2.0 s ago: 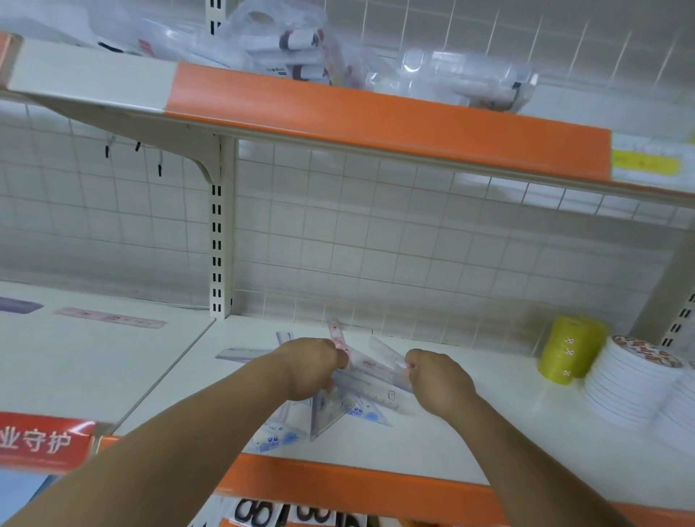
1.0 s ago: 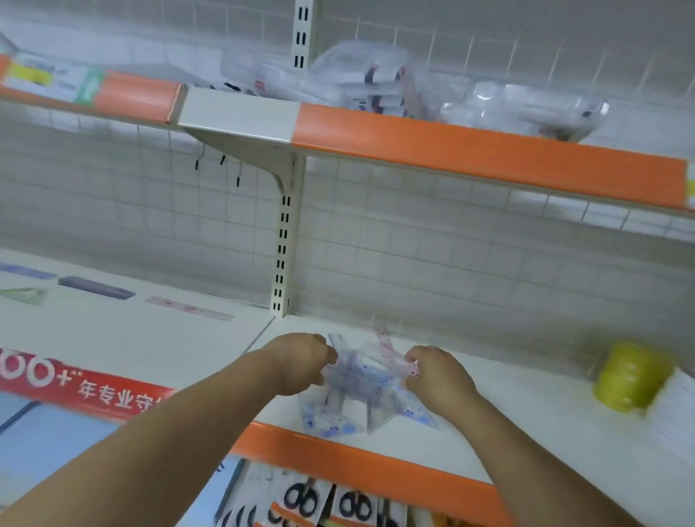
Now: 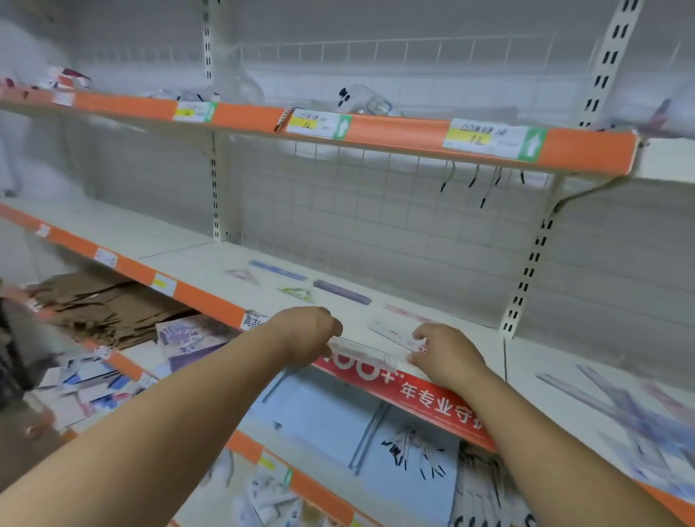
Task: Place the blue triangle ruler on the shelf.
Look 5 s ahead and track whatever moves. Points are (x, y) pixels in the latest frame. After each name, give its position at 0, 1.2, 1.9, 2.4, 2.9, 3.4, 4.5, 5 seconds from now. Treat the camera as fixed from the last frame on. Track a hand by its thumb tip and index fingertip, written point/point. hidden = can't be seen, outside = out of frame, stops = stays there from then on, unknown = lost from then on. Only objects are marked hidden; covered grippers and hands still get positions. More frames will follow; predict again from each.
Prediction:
clear straight ruler: (345, 348) (276, 300) (279, 310) stops
pink straight ruler: (410, 341) (343, 304) (339, 330) (338, 335) (337, 334) (340, 337) (364, 325) (408, 314)
left hand: (328, 343)/(330, 335) (263, 295)/(274, 286) (271, 305)/(284, 299) (272, 304)/(287, 296) (240, 300)/(247, 290) (244, 303)/(247, 291) stops
right hand: (407, 351)/(411, 329) (340, 312)/(349, 308) (333, 339)/(344, 327) (334, 341)/(345, 328) (342, 342)/(349, 333) (345, 339)/(350, 335) (359, 324)/(367, 324) (403, 319)/(405, 315)

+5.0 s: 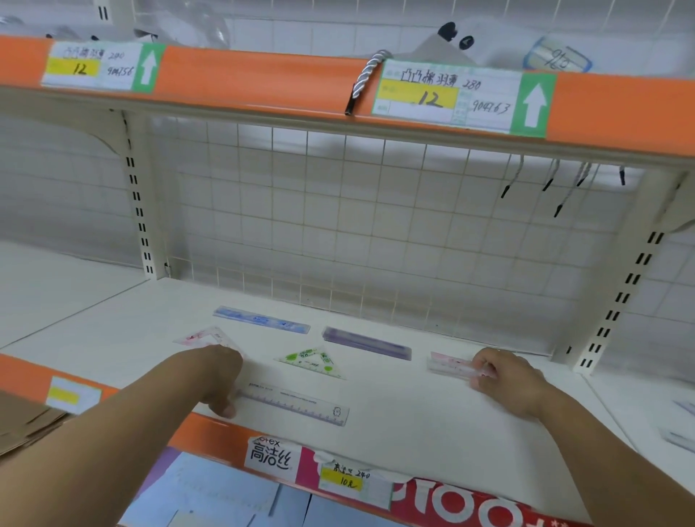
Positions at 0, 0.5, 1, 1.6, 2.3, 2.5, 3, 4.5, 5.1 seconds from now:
clear straight ruler: (293, 402) (293, 402) (293, 402) (293, 402) (293, 402) (293, 402) (293, 402) (282, 400) (311, 354)
pink straight ruler: (478, 372) (487, 367) (481, 369) (479, 369) (490, 370) (490, 371) (496, 379) stops
right hand: (470, 378)/(477, 375) (482, 366)/(481, 361) (474, 371)/(473, 369) (467, 365)/(463, 361) (436, 358)/(438, 358) (440, 359)/(438, 358) (436, 360)/(441, 361) (299, 412)/(311, 390) (334, 367)/(317, 365)

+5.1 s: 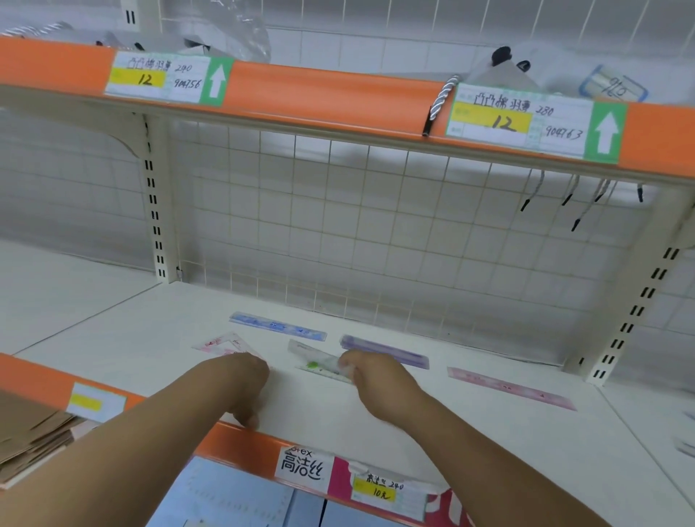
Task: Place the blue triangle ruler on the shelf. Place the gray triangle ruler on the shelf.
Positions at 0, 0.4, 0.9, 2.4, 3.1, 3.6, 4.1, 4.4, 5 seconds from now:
clear straight ruler: (335, 362) (377, 348) (380, 345) (381, 347) (381, 347) (381, 347) (381, 347) (381, 347) hidden
left hand: (259, 419)/(257, 385) (268, 422)/(265, 387) (286, 422)/(280, 387) (313, 378)/(302, 363) (383, 401)/(371, 390) (556, 453)/(530, 437) outside outside outside
right hand: (358, 376)/(341, 373) (383, 350)/(385, 351) (385, 347)/(383, 343) (369, 367)/(390, 390) (448, 414)/(469, 439) (646, 474)/(679, 507) outside outside outside

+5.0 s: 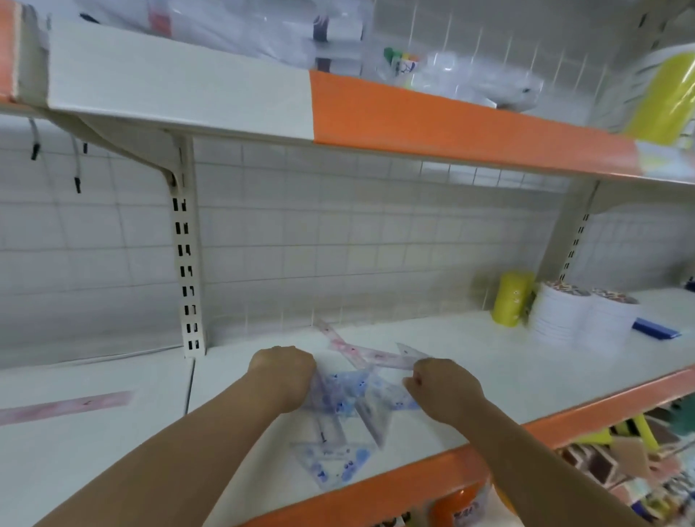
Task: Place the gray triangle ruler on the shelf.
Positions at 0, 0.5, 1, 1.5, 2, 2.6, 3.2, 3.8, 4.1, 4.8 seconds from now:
clear straight ruler: (318, 400) (301, 401) (295, 390) (298, 373) (295, 391) (63, 487) outside outside outside outside
clear straight ruler: (391, 360) (385, 360) (380, 360) (377, 350) (360, 358) (236, 398) (5, 468) outside outside outside
left hand: (294, 382)/(299, 371) (295, 401)/(287, 384) (293, 382)/(291, 386) (313, 377)/(297, 356) (299, 394)/(287, 368) (82, 491)/(70, 455) outside outside outside outside
right hand: (408, 372)/(415, 380) (406, 351)/(403, 345) (401, 351)/(403, 353) (389, 342)/(392, 343) (370, 364)/(363, 347) (219, 427)/(221, 393) outside outside outside outside

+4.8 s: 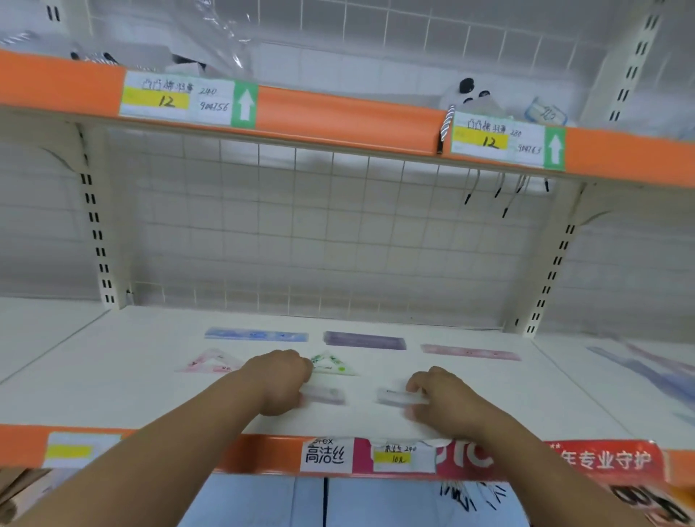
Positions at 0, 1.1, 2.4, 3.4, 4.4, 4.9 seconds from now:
clear straight ruler: (306, 392) (312, 403) (311, 401) (311, 401) (311, 401) (334, 404)
clear straight ruler: (415, 400) (425, 405) (395, 351) (360, 337) (367, 337) (367, 337)
left hand: (303, 391)/(305, 374) (294, 417)/(285, 377) (296, 420)/(290, 379) (293, 418)/(290, 373) (244, 424)/(233, 389) (246, 431)/(233, 397)
right hand: (402, 406)/(403, 386) (421, 415)/(421, 394) (384, 357)/(382, 349) (352, 338)/(350, 333) (323, 410)/(322, 388) (361, 405)/(362, 393)

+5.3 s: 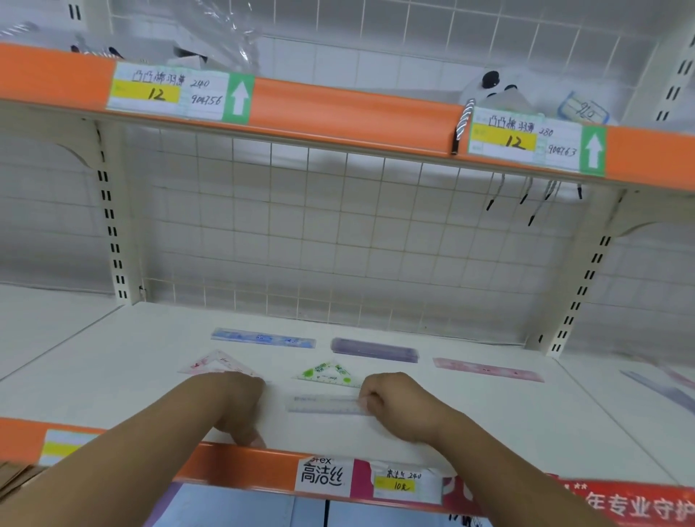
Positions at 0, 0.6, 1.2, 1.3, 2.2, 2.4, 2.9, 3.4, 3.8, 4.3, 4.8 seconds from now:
clear straight ruler: (339, 405) (382, 347) (375, 345) (375, 347) (373, 347) (373, 348) (373, 348) (373, 348) (373, 348) (373, 348) hidden
left hand: (263, 442)/(256, 401) (265, 442)/(259, 407) (273, 444)/(269, 402) (274, 442)/(270, 401) (273, 444)/(268, 405) (291, 428)/(278, 404) (313, 376)/(305, 370) (369, 388)/(359, 379) (514, 413)/(495, 399) outside outside
right hand: (373, 393)/(365, 405) (396, 349)/(390, 343) (385, 345)/(380, 339) (385, 350)/(378, 342) (382, 342)/(383, 343) (380, 349)/(387, 360) (395, 379)/(411, 402) (464, 403)/(484, 428) (626, 435)/(635, 446) outside outside

